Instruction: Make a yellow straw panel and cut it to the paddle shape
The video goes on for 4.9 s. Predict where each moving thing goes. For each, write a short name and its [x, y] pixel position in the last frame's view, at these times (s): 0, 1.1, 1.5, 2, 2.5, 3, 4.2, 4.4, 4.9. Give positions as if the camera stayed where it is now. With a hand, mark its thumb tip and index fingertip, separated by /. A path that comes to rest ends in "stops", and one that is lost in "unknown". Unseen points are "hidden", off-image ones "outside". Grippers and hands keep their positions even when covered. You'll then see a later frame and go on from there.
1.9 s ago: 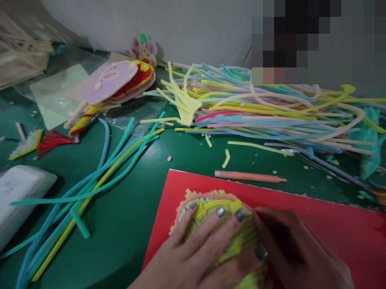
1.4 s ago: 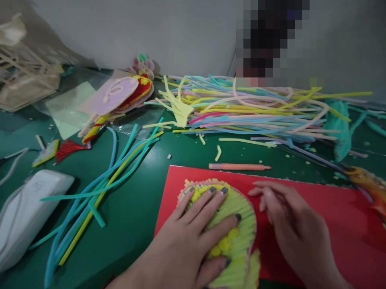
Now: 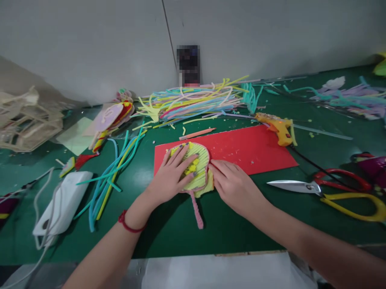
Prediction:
yellow paddle fan with pink rim and handle: [191, 167] [190, 165] [191, 163] [193, 158] [194, 159] [192, 159] stops
rough-edged yellow straw panel: [208, 184] [207, 184] [208, 183] [210, 173] [213, 171] stops
orange pen: [197, 133] [197, 133] [197, 133] [197, 133] [197, 133] [197, 133] [227, 110] [262, 141] [265, 138]
left hand: [194, 173]/[198, 156] [155, 151]/[161, 146] [157, 152]/[163, 148] [159, 149]/[162, 147] [174, 157]/[176, 143] [201, 182]/[204, 161] [200, 182]/[206, 163] [202, 183]/[209, 165] [198, 179]/[209, 164]
right hand: [218, 175]/[209, 165] [207, 180]/[212, 167] [203, 180]/[210, 166] [208, 168]/[213, 159] [241, 156]/[242, 154] unknown

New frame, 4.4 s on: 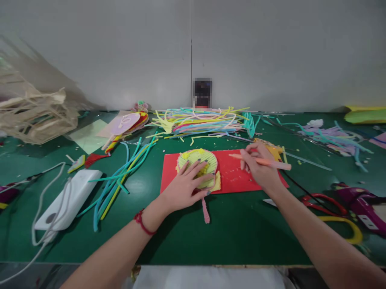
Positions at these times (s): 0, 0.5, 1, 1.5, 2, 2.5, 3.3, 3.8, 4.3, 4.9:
orange pen: [261, 161] [262, 158] [263, 148] [273, 153] [271, 153] [249, 180] [240, 193] [242, 189] [241, 195] [244, 198]
right hand: [239, 149]/[243, 153] [242, 154]/[252, 164] [246, 146]/[256, 162] [254, 152]/[258, 156] [254, 156]/[255, 164] [234, 172]/[234, 171] [226, 184]/[224, 187] [227, 182]/[224, 184] [228, 186]/[226, 190] [227, 190]/[230, 196]

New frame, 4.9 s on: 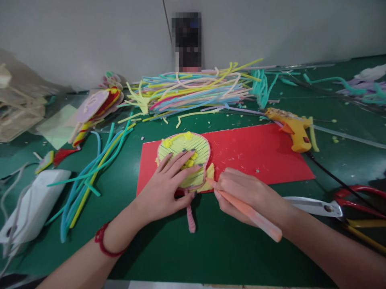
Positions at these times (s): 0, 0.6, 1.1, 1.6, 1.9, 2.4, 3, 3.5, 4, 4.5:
orange pen: [244, 208] [240, 212] [245, 215] [245, 205] [240, 200] [249, 214] [277, 176] [233, 196] [229, 197] [239, 191]
right hand: [220, 194]/[223, 203] [218, 199]/[222, 207] [220, 199]/[222, 208] [220, 190]/[215, 193] [220, 190]/[217, 193] [222, 200]/[226, 209] [242, 174]/[240, 175] [206, 191]/[211, 197] [205, 192]/[209, 197] [209, 187]/[215, 197]

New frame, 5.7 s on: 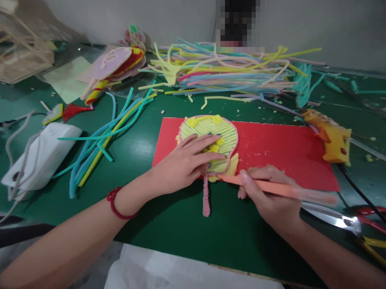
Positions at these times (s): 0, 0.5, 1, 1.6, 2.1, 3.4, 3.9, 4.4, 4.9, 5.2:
orange pen: [276, 189] [280, 186] [276, 185] [293, 181] [289, 180] [283, 179] [282, 183] [272, 188] [284, 182] [299, 179]
right hand: [239, 175]/[243, 185] [239, 175]/[244, 186] [241, 173]/[246, 184] [252, 167]/[259, 180] [248, 167]/[254, 182] [248, 165]/[255, 180] [244, 172]/[250, 184] [234, 178]/[237, 185] [244, 169]/[251, 183] [255, 165]/[262, 178]

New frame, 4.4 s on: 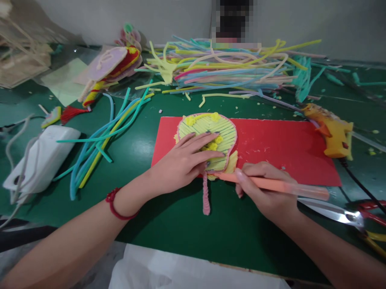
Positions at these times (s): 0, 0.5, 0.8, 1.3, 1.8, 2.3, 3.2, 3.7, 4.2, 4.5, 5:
orange pen: [271, 185] [284, 178] [299, 175] [308, 181] [293, 146] [265, 108] [265, 108] [268, 89] [361, 142] [343, 142] outside
left hand: [200, 161]/[222, 157] [201, 161]/[222, 157] [203, 156]/[222, 153] [193, 148]/[202, 147] [164, 119]/[174, 117] [166, 124]/[174, 125] [170, 122]/[178, 123] [169, 122]/[179, 123] [176, 126]/[185, 125] [175, 122]/[181, 121] [175, 122]/[179, 119]
right hand: [233, 175]/[236, 183] [244, 167]/[250, 180] [254, 162]/[262, 175] [269, 159]/[273, 170] [275, 141]/[276, 130] [241, 122]/[242, 125] [286, 118]/[287, 114] [268, 102]/[268, 99] [327, 125]/[319, 146] [313, 128]/[311, 147] [353, 119]/[339, 143]

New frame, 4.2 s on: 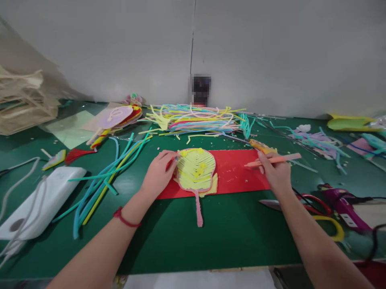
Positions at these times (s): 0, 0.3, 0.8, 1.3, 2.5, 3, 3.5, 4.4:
orange pen: [273, 160] [268, 161] [285, 154] [280, 167] [172, 205] [165, 207] [169, 212] [166, 205]
left hand: [176, 159]/[181, 157] [174, 156]/[177, 155] [174, 156]/[176, 153] [184, 158]/[189, 155] [184, 166]/[195, 161] [183, 170]/[197, 162] [186, 170]/[200, 153] [187, 177]/[201, 159]
right hand: [258, 152]/[260, 164] [254, 154]/[258, 165] [268, 148]/[269, 161] [259, 157]/[258, 159] [170, 190]/[166, 190] [159, 195]/[167, 202] [164, 199]/[169, 207] [165, 192]/[170, 199]

